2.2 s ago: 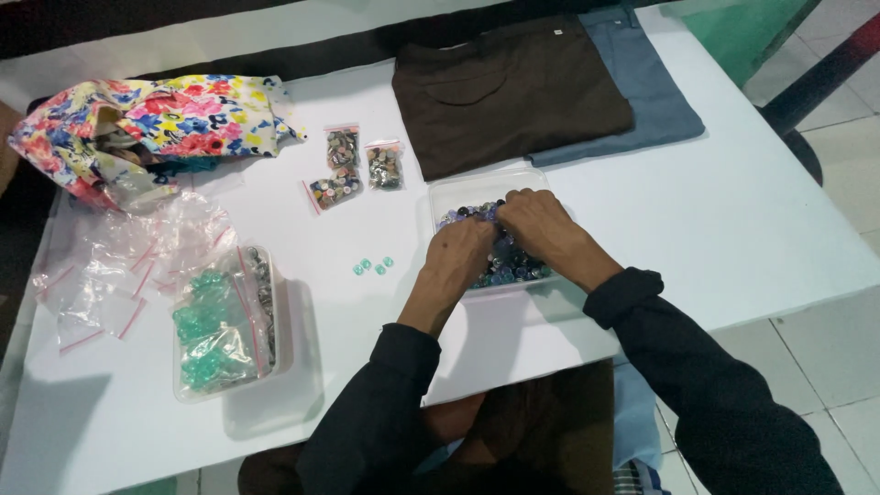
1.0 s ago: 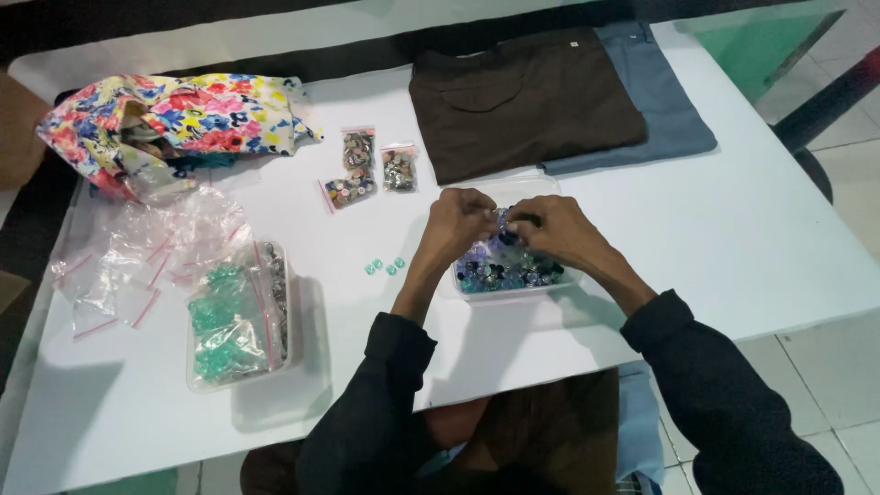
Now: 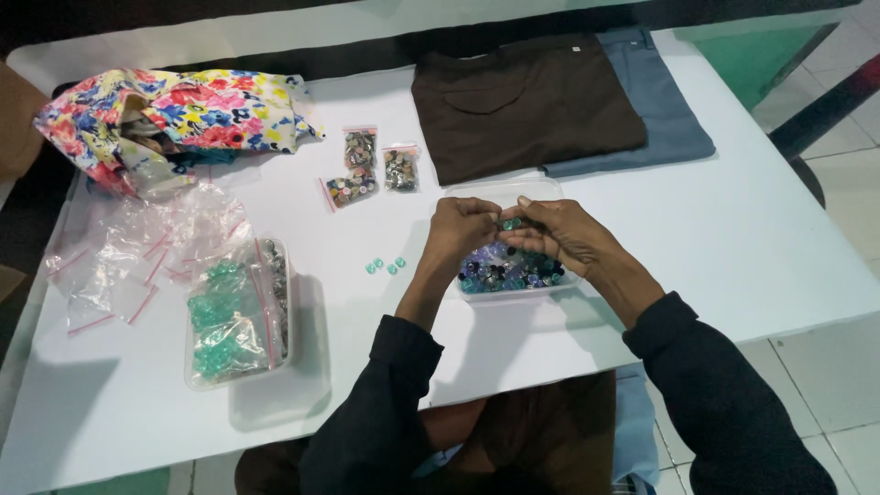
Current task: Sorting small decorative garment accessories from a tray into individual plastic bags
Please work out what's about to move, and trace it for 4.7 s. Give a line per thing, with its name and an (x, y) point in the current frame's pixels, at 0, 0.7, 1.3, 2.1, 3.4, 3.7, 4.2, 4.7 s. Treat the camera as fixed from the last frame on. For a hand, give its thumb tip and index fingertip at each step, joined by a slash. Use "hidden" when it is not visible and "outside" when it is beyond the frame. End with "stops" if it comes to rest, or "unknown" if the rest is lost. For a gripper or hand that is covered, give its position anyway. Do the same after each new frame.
left hand: (497, 218)/(501, 208) (425, 225)/(430, 208) (371, 289)/(373, 277) (372, 298)/(351, 274) (367, 288)/(357, 269) (378, 283)/(372, 269) (488, 256)/(500, 249) (490, 254)/(502, 249)
right hand: (515, 198)/(501, 212) (426, 232)/(420, 215) (382, 289)/(378, 274) (393, 301)/(408, 261) (396, 285)/(396, 259) (387, 307)/(379, 284) (544, 244)/(535, 246) (530, 233)/(529, 231)

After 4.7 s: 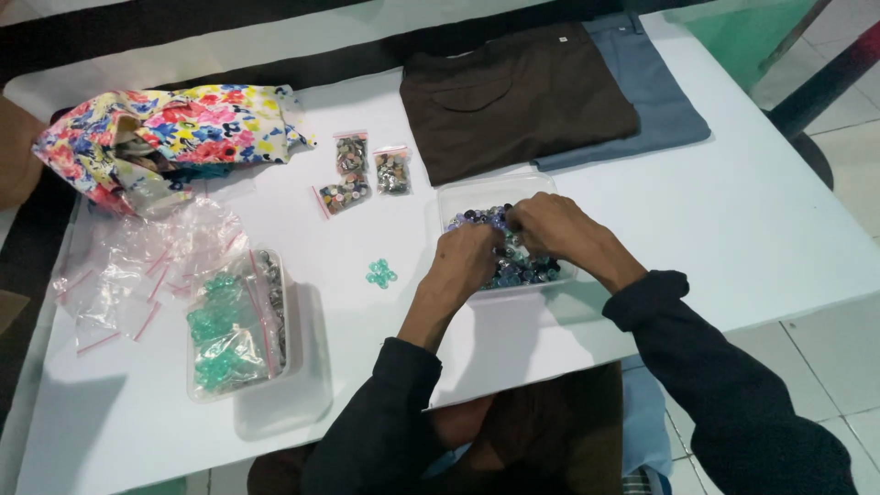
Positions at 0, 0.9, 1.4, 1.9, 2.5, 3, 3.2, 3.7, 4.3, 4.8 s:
left hand: (488, 257)/(499, 250) (494, 228)/(502, 225) (482, 219)/(476, 206) (382, 317)/(378, 313) (376, 303)/(366, 292) (375, 296)/(364, 284) (377, 298)/(364, 285) (380, 303)/(366, 287) (373, 309)/(358, 292) (255, 358)/(244, 347)
right hand: (526, 233)/(525, 231) (532, 214)/(527, 212) (492, 212)/(492, 194) (393, 314)/(394, 308) (395, 302)/(403, 280) (390, 292)/(396, 269) (389, 293)/(397, 270) (390, 295)/(396, 273) (385, 300)/(390, 275) (282, 304)/(274, 287)

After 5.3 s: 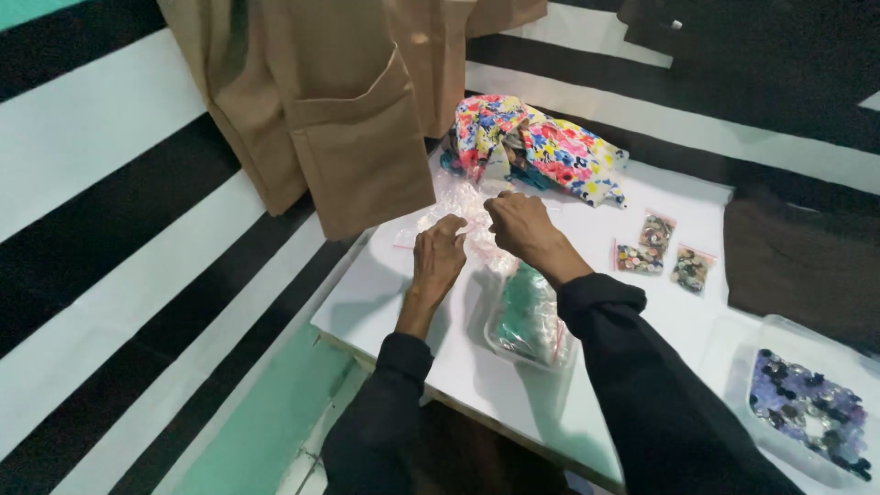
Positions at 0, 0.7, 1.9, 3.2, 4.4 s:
small clear zip bag: (476, 231) (477, 224) (699, 300) (714, 345) (728, 379)
left hand: (463, 235)/(467, 223) (472, 222)/(473, 225) (687, 294)/(676, 283) (711, 362)/(719, 341) (734, 385)/(759, 356)
right hand: (494, 228)/(496, 219) (487, 230)/(489, 227) (733, 311)/(718, 303) (723, 356)/(728, 343) (758, 390)/(745, 380)

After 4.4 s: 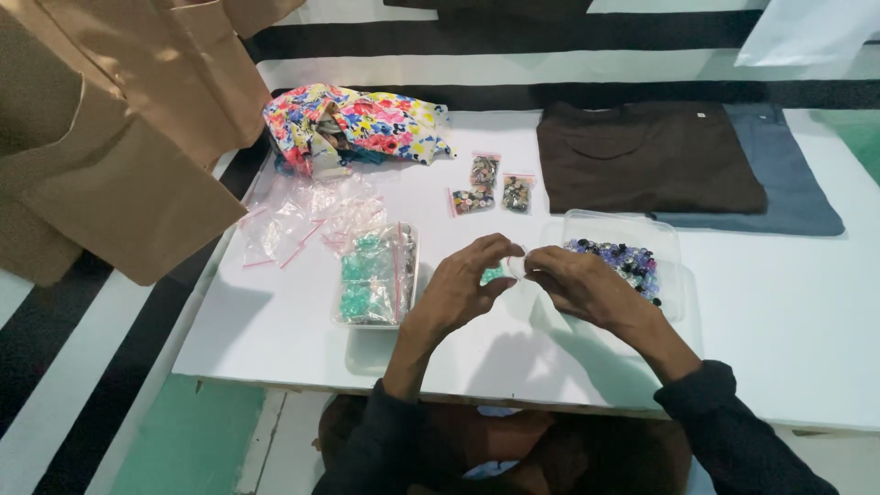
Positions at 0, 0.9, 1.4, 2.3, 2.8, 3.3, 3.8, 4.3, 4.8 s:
small teal buttons: (491, 275) (488, 272) (491, 275) (474, 275) (486, 277) (480, 278) (470, 283) (468, 284) (458, 290)
small clear zip bag: (513, 279) (463, 277) (464, 280) (469, 278) (461, 277) (463, 282) (465, 282) (463, 284) (457, 281)
left hand: (513, 283)/(521, 253) (453, 271)/(454, 268) (455, 271)/(456, 267) (465, 267)/(461, 266) (447, 265)/(446, 264) (451, 273)/(448, 271) (458, 274)/(455, 271) (452, 271)/(449, 271) (447, 273)/(444, 272)
right hand: (539, 279)/(527, 275) (498, 282)/(491, 252) (508, 287)/(504, 276) (478, 258)/(467, 243) (502, 263)/(497, 257) (497, 269)/(497, 261) (478, 264)/(467, 253) (477, 250)/(471, 239) (498, 286)/(485, 277)

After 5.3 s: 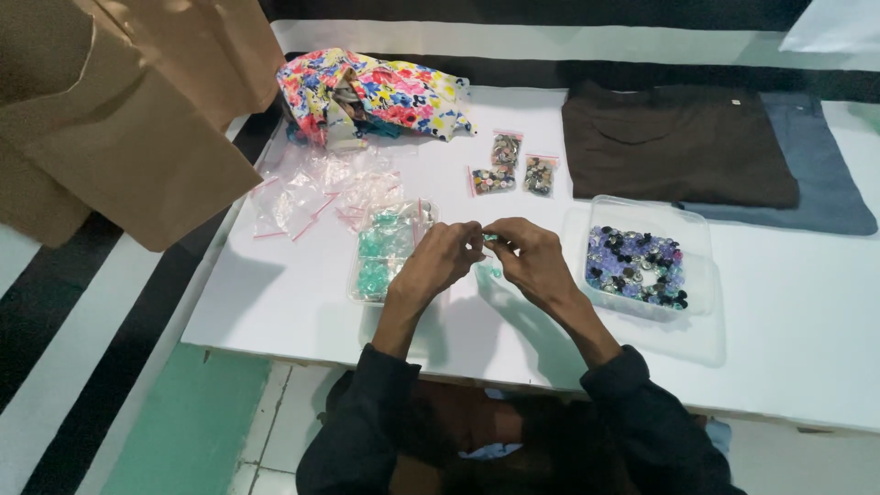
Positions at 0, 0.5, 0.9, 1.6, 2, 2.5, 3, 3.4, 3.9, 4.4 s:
small teal buttons: (485, 269) (481, 273) (465, 269) (476, 275) (483, 278) (491, 283) (495, 284) (500, 285) (476, 257) (391, 225)
small clear zip bag: (487, 264) (482, 265) (468, 260) (480, 262) (489, 250) (494, 269) (499, 273) (502, 273) (484, 231) (406, 221)
left hand: (479, 253)/(475, 252) (471, 258)/(473, 254) (459, 249)/(457, 249) (470, 254)/(468, 254) (477, 252)/(476, 248) (496, 258)/(485, 248) (505, 265)/(506, 257) (501, 259)/(502, 251) (469, 245)/(460, 229) (390, 203)/(379, 186)
right hand: (488, 242)/(484, 230) (490, 243)/(481, 233) (489, 272)/(489, 261) (486, 247)/(478, 236) (486, 264)/(503, 236) (506, 263)/(501, 241) (511, 257)/(505, 257) (506, 253)/(502, 248) (510, 208)/(506, 206) (421, 221)/(431, 209)

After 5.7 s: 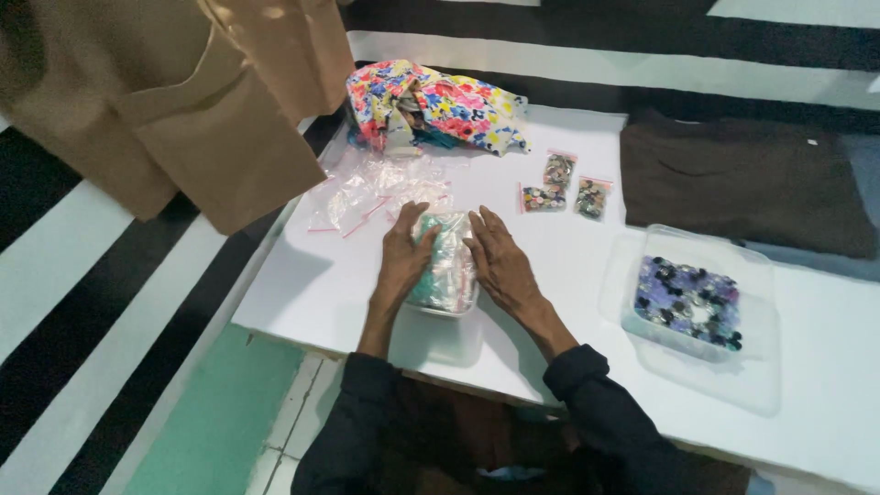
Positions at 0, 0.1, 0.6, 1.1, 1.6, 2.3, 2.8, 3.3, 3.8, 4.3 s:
left hand: (438, 227)/(427, 204) (435, 222)/(423, 197) (663, 284)/(681, 274) (664, 305)/(679, 302) (670, 308)/(691, 296) (663, 305)/(684, 286) (671, 292)/(694, 258) (649, 298)/(660, 295) (672, 276)/(686, 269) (660, 278)/(684, 264)
right hand: (466, 239)/(468, 213) (479, 239)/(485, 211) (717, 274)/(701, 267) (719, 311)/(716, 303) (737, 348)/(724, 332) (724, 310)/(718, 301) (694, 304)/(681, 278) (732, 283)/(714, 275) (750, 285)/(719, 281) (700, 283)/(696, 279)

